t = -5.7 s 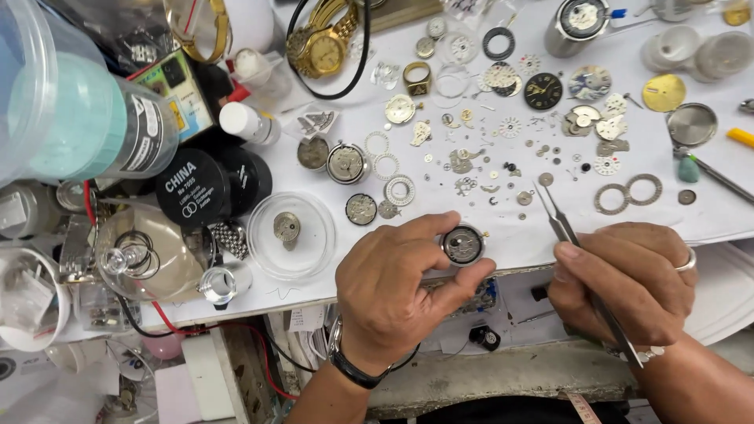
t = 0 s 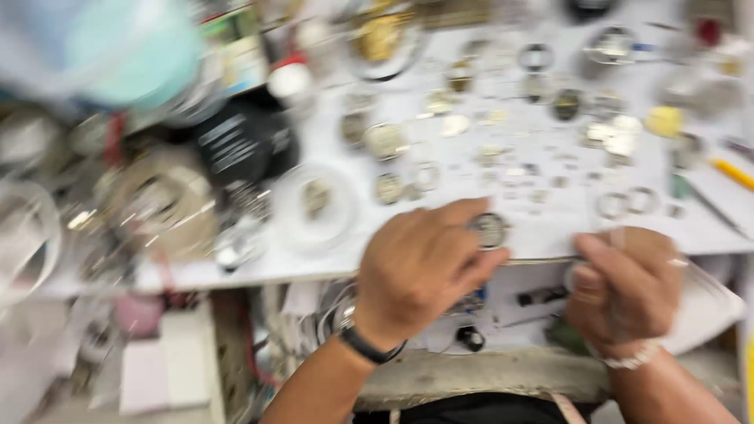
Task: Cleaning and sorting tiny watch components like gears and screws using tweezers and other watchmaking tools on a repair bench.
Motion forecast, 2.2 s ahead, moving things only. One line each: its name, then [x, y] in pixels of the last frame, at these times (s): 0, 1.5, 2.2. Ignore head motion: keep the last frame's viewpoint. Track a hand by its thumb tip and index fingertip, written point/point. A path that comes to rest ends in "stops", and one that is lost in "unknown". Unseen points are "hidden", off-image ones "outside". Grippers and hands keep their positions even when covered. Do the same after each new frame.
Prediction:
steel tweezers: [613, 289] [630, 261] [709, 308]
watch movement in round metal holder: [487, 230] [510, 223] [500, 226]
left hand: [510, 251]/[469, 250] [536, 239]/[493, 245] [518, 258]/[477, 232]
right hand: [593, 266]/[593, 238] [603, 252]/[619, 232] [686, 286]/[694, 265]

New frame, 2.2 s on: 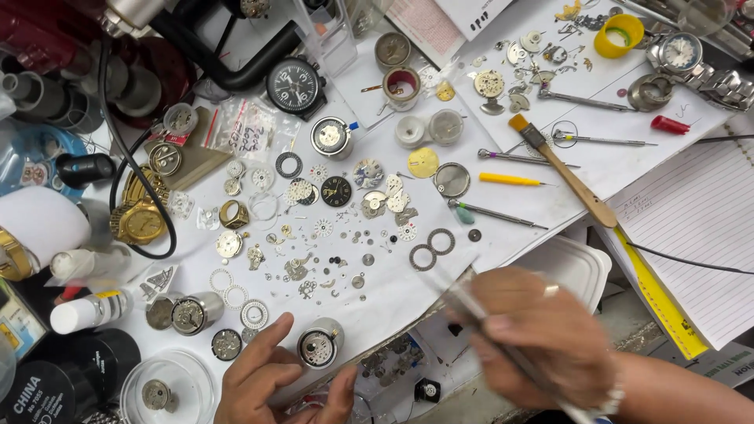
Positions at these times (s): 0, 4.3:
steel tweezers: [507, 346] [621, 182]
watch movement in round metal holder: [318, 346] [314, 361]
left hand: [352, 364]/[292, 372] [345, 367]/[288, 345]
right hand: [490, 326]/[475, 313] [581, 189]/[593, 180]

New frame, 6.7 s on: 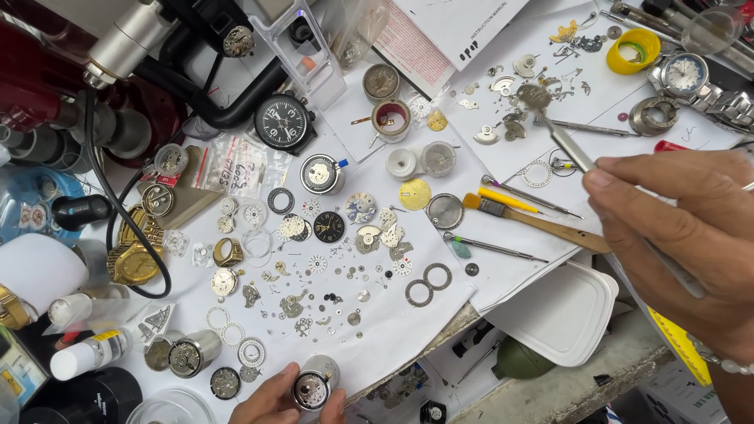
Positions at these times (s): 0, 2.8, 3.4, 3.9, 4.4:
steel tweezers: [619, 203] [620, 216] [611, 194] [622, 165] [618, 178]
round brass watch movement plate: [533, 97] [488, 122] stops
right hand: [600, 195]/[592, 180] [599, 196]/[597, 200] [603, 177]/[597, 179] [607, 156]/[600, 158] [605, 162]/[597, 164]

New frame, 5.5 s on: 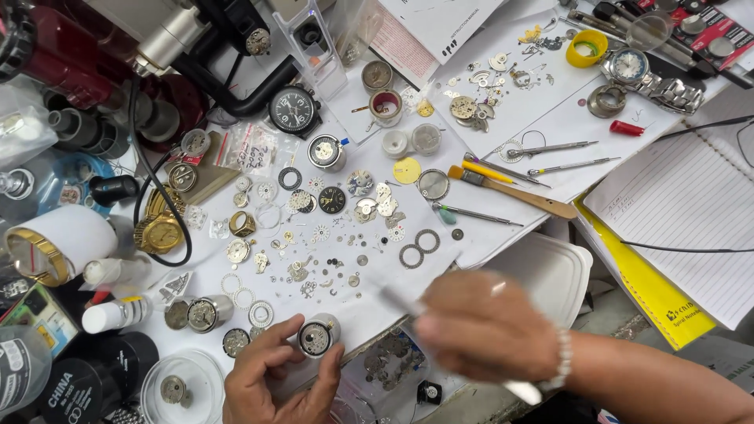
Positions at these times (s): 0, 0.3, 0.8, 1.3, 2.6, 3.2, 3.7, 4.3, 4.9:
steel tweezers: [454, 339] [584, 141] [625, 212] [521, 347] [497, 418] [504, 422] outside outside outside
watch movement in round metal holder: [316, 337] [312, 342] [308, 332] [293, 331] hidden hidden hidden hidden hidden
clear plastic tub of watch parts: [391, 362] [391, 362] [391, 362] [391, 362] outside outside stops
left hand: [339, 344]/[291, 351] [337, 349]/[278, 357] [328, 340]/[281, 343] [315, 347]/[266, 340] outside outside outside/[320, 421] outside/[328, 419] outside/[325, 421]
right hand: [435, 330]/[428, 320] [566, 128]/[575, 114] [588, 192]/[592, 179] [577, 372]/[544, 340] outside/[494, 421] outside/[492, 414] outside outside outside

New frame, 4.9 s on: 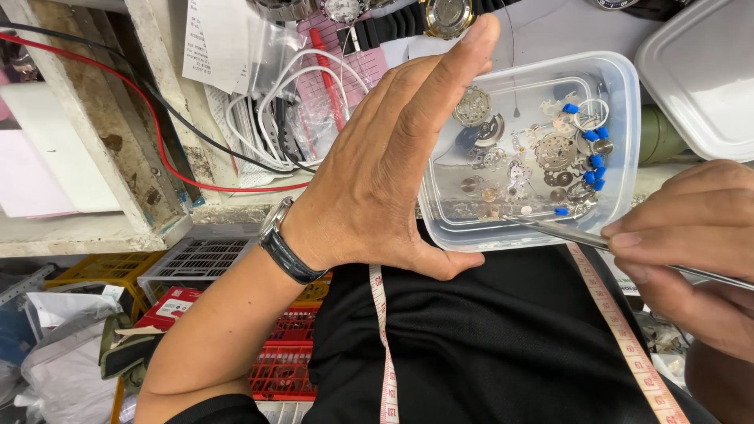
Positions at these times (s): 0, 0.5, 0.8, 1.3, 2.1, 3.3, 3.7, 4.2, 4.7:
steel tweezers: [636, 251] [676, 224] [667, 231] [739, 214] [703, 258] outside outside outside outside
clear plastic tub of watch parts: [530, 153] [529, 149] [531, 147] [539, 143] [541, 144] [540, 133] [544, 135] stops
left hand: [501, 266]/[473, 51] [489, 257]/[468, 32] [490, 255]/[474, 30] [502, 253]/[474, 24] [504, 251]/[479, 27] [505, 241]/[476, 9] [506, 242]/[481, 10] [506, 243]/[482, 18] [509, 244]/[481, 17]
right hand: [629, 267]/[620, 246] [658, 240]/[655, 210] [654, 246]/[652, 211] [707, 223]/[710, 195] [647, 226]/[653, 217] [741, 236]/[740, 200] [708, 236]/[708, 211] [704, 219]/[694, 208] [739, 225]/[728, 202]

